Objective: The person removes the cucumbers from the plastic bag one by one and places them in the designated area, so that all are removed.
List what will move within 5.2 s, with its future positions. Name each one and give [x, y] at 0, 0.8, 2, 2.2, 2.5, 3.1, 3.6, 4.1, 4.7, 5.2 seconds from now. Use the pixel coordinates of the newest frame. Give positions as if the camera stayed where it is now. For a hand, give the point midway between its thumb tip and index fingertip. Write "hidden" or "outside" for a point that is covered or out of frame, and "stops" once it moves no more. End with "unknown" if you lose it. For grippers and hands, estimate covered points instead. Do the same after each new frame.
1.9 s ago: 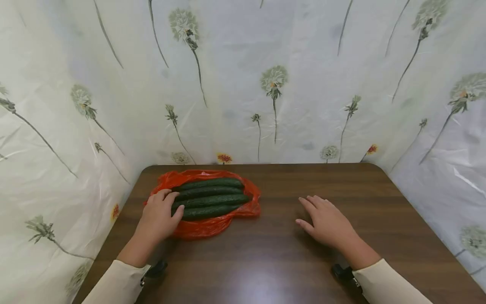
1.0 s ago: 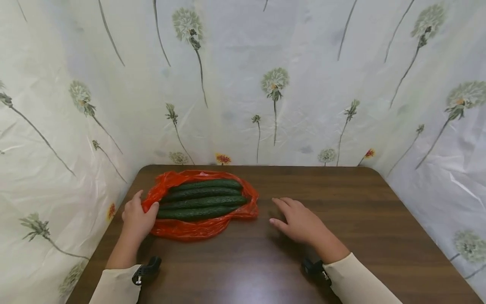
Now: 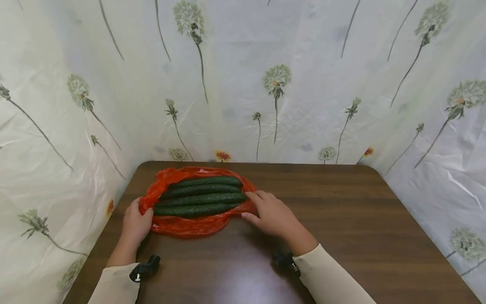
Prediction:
right hand: [253, 202] [234, 201] [210, 201] [209, 200] [207, 200] [205, 206] [203, 209] [205, 210] [206, 208] [211, 204]

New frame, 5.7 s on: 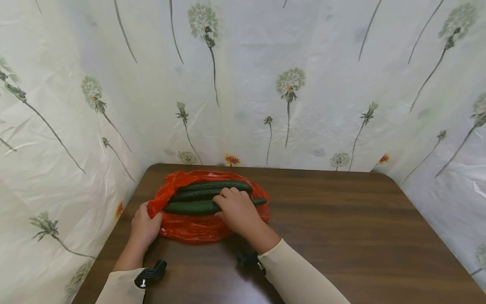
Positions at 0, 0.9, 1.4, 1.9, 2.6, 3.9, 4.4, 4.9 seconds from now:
dark green cucumber with a thin stem end: [213, 207] [227, 208] [240, 207] [252, 206] [278, 198] [303, 200] [309, 200] [314, 204]
right hand: [225, 207] [238, 209] [249, 208] [260, 205] [284, 198] [309, 198] [315, 199] [319, 201]

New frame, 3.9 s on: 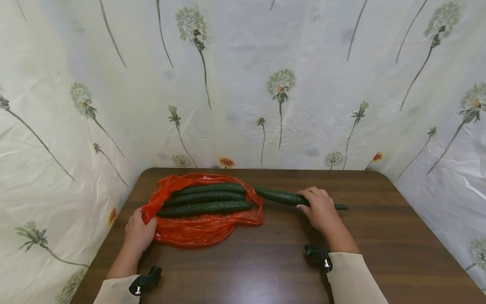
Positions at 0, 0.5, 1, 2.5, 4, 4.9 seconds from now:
dark green cucumber with a thin stem end: [297, 200] [303, 200] [308, 204] stops
right hand: [304, 198] [310, 198] [314, 200] [309, 196] [264, 204] [245, 199]

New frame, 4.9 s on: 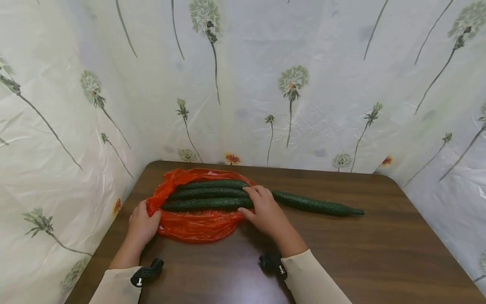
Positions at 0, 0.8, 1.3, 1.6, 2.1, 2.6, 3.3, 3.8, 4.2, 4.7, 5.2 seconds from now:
right hand: [250, 197] [230, 195] [224, 195] [224, 195] [219, 198] [217, 200] [215, 201] [217, 201] stops

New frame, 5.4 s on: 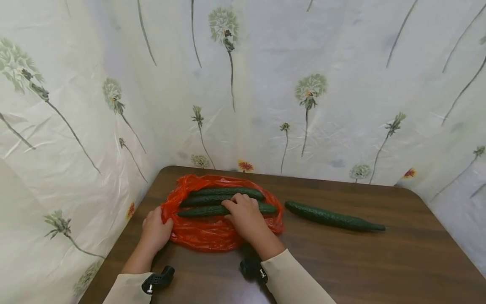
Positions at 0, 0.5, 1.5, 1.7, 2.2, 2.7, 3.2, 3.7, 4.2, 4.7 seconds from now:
slender dark green cucumber: [225, 210] [228, 210] [233, 210] [238, 211] [251, 212] [268, 212] [280, 216] [293, 218] [303, 219] [315, 218]
right hand: [233, 208] [237, 210] [243, 210] [247, 211] [260, 213] [276, 213] [287, 216] [299, 217] [308, 219] [321, 218]

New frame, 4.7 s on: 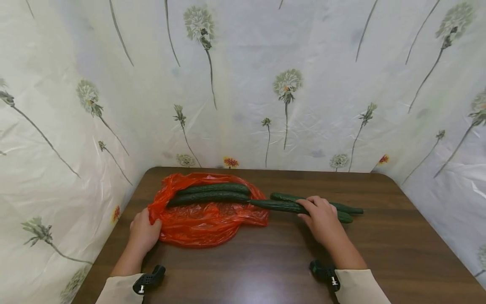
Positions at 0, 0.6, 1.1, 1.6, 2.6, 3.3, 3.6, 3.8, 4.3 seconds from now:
slender dark green cucumber: [299, 208] [312, 208] [317, 212] [316, 213] [317, 215] stops
right hand: [304, 207] [315, 208] [320, 209] [320, 211] [318, 211] [316, 211] [313, 209] [307, 207] [296, 207]

